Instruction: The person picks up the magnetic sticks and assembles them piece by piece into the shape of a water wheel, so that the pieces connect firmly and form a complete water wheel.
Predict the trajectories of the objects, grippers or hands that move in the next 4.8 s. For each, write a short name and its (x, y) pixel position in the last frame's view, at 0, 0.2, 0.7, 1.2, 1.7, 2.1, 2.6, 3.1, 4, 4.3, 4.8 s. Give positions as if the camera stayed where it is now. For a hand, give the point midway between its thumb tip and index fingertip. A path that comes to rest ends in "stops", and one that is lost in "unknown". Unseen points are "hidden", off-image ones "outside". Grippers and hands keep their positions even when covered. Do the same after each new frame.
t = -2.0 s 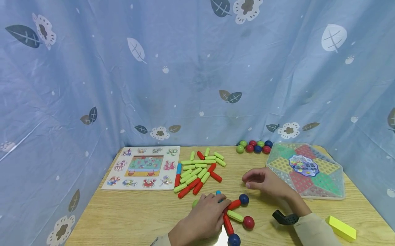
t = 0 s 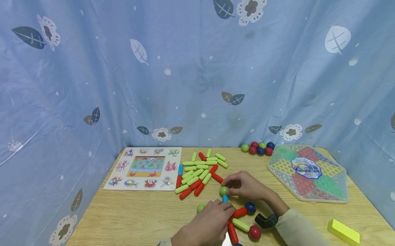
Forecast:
magnetic stick-and-ball wheel: (230, 218) (230, 218) (227, 217) (231, 217) (233, 216) (232, 216) (233, 216) (233, 218) (231, 216) (232, 213) (240, 204)
blue magnetic ball: (251, 208) (251, 208) (252, 206) (253, 205) (255, 205) (255, 205) (253, 204) hidden hidden (241, 189) (225, 184)
green magnetic ball: (224, 191) (224, 191) (224, 191) (226, 191) (227, 191) (226, 191) (227, 191) (226, 192) (215, 195) (211, 197) (219, 219)
red magnetic stick: (199, 189) (199, 189) (199, 189) (199, 189) (199, 191) (203, 195) (207, 189) (211, 201) (211, 204) (211, 211) (232, 227)
left hand: (234, 223) (235, 219) (215, 215) (218, 213) (200, 190) (205, 195) (210, 190) (215, 203) (215, 199) (216, 202) (212, 194)
right hand: (225, 191) (226, 189) (240, 205) (243, 211) (244, 210) (245, 210) (240, 209) (231, 210) (228, 215) (236, 218) (247, 202)

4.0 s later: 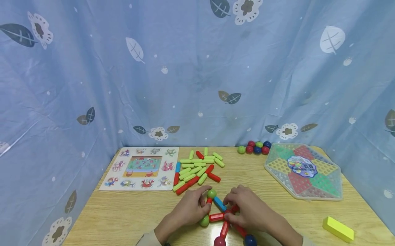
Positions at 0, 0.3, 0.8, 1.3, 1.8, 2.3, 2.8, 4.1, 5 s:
magnetic stick-and-ball wheel: (228, 215) (229, 212) (237, 203) (238, 203) (237, 205) (241, 206) (241, 204) (239, 201) (241, 199)
blue magnetic ball: hidden (238, 187) (222, 183) (223, 182) (223, 183) (222, 189) (219, 193) (218, 189) (216, 198)
green magnetic ball: (212, 194) (208, 196) (217, 218) (218, 216) (220, 218) (230, 228) (228, 224) (223, 215) (233, 223)
red magnetic stick: (209, 204) (208, 210) (229, 226) (230, 224) (233, 225) (245, 231) (243, 228) (236, 222) (247, 223)
red magnetic stick: (214, 177) (214, 177) (214, 177) (215, 177) (215, 185) (219, 196) (217, 207) (220, 204) (226, 212)
left hand: (212, 198) (213, 202) (209, 193) (215, 177) (220, 186) (222, 191) (222, 196) (222, 191) (225, 201)
right hand: (225, 214) (233, 216) (244, 200) (238, 198) (233, 198) (237, 202) (237, 208) (236, 204) (241, 201)

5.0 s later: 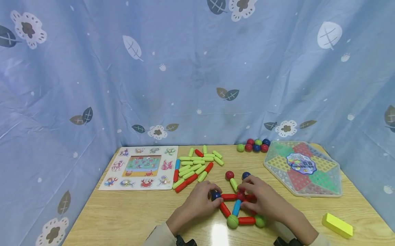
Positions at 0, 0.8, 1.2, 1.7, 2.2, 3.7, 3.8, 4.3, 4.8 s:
magnetic stick-and-ball wheel: (240, 197) (248, 198) (247, 198) (246, 199) (245, 201) (247, 196) stops
blue magnetic ball: (215, 196) (228, 213) (228, 213) (228, 213) (228, 212) (250, 225) (258, 224) (267, 219) (267, 218)
green magnetic ball: (233, 221) (255, 228) (255, 229) (255, 229) (255, 228) hidden hidden (271, 193) (269, 193)
red magnetic stick: (246, 221) (265, 219) (265, 220) (265, 221) (262, 222) hidden hidden (262, 184) (262, 185)
red magnetic stick: (225, 210) (241, 220) (241, 221) (241, 220) (240, 220) (262, 219) (265, 216) (269, 209) hidden
lime green magnetic stick: (202, 176) hidden hidden (206, 183) (222, 195) (238, 216) (244, 218) (254, 218) (254, 218)
red magnetic stick: (209, 167) (209, 167) (209, 167) (209, 167) (209, 167) (209, 167) (209, 167) (202, 171) (206, 175)
left hand: (224, 199) (206, 181) (208, 184) (209, 183) (224, 192) (227, 211) (227, 214) (201, 176) (208, 178)
right hand: (240, 199) (255, 199) (252, 196) (241, 195) (239, 203) (251, 197) (253, 194) stops

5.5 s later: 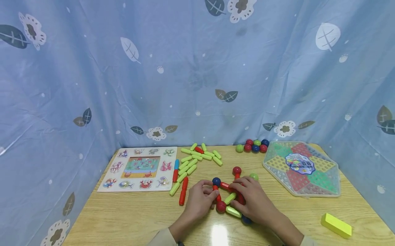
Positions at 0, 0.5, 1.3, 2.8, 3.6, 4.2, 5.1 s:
magnetic stick-and-ball wheel: (236, 193) (235, 194) (239, 193) (237, 196) (237, 197) (246, 195) (240, 194)
blue magnetic ball: (246, 219) (245, 220) (262, 215) hidden hidden hidden (257, 185)
green magnetic ball: hidden hidden hidden (262, 187) (260, 185) (243, 173) (237, 173)
red magnetic stick: (259, 186) (258, 187) hidden hidden hidden (234, 178) (228, 179)
lime green magnetic stick: (234, 212) (232, 213) (249, 217) (248, 218) (251, 219) (267, 194) (261, 193)
red magnetic stick: (217, 195) (217, 196) (226, 209) (227, 211) (231, 215) (261, 217) (256, 216)
red magnetic stick: (182, 197) (182, 197) hidden (217, 188) (219, 194) (237, 214) (232, 215)
left hand: (218, 190) (216, 184) (209, 197) (220, 188) (220, 188) (218, 205) (196, 187)
right hand: (230, 196) (227, 198) (243, 192) (230, 195) (230, 196) (251, 188) (246, 187)

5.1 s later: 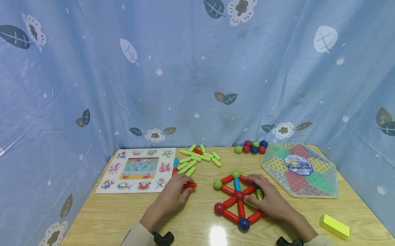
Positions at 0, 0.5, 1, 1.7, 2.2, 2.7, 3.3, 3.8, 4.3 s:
magnetic stick-and-ball wheel: (239, 195) (236, 196) (234, 197) (232, 195) (230, 195) (227, 194) (225, 196) stops
blue magnetic ball: (256, 186) (253, 187) (251, 186) (251, 186) (249, 186) (247, 186) (244, 185) stops
green magnetic ball: (236, 174) (233, 175) (231, 175) (231, 174) (231, 173) (230, 173) (226, 172) (221, 172) (221, 172)
red magnetic stick: (227, 180) (225, 180) (222, 179) (223, 179) (221, 178) (220, 177) (217, 175) (212, 176) (212, 176)
lime green magnetic stick: (259, 194) (256, 196) (254, 195) (253, 195) (251, 195) (249, 196) (246, 195) stops
red magnetic stick: (254, 217) (250, 219) (250, 218) (246, 218) (241, 217) (237, 217) (234, 215) stops
red magnetic stick: (231, 216) (226, 216) (225, 218) (222, 215) (218, 212) (214, 211) stops
red magnetic stick: (191, 185) (212, 195) (213, 197) (212, 195) (210, 192) (206, 192) hidden hidden hidden
lime green magnetic stick: (173, 190) (173, 190) (173, 190) (175, 190) (177, 189) (204, 180) (226, 187) (224, 185) (224, 185)
left hand: (195, 188) (213, 188) (214, 188) (195, 188) (178, 194) (207, 183) (229, 189) stops
right hand: (244, 188) (240, 188) (240, 189) (241, 188) (240, 187) (238, 185) (236, 181) (256, 154) (256, 147)

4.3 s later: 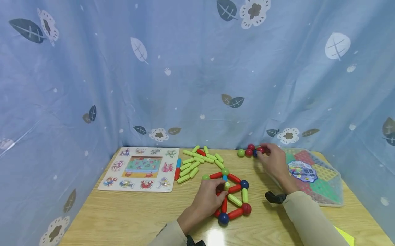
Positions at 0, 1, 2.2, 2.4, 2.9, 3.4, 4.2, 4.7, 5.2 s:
red magnetic ball: (262, 150) (233, 186) stops
lime green magnetic stick: (183, 179) (183, 179) (195, 179) (206, 177) (208, 178) stops
green magnetic ball: (241, 153) (241, 153) (241, 153) (241, 153) (241, 153) (244, 156) (212, 171) stops
left hand: (230, 190) (224, 191) (197, 182) (207, 180) (211, 182) (211, 182) (212, 182) (201, 176) (189, 180)
right hand: (260, 151) (245, 179) (248, 180) (248, 180) (248, 178) (245, 157) (213, 171) (234, 166) (250, 179)

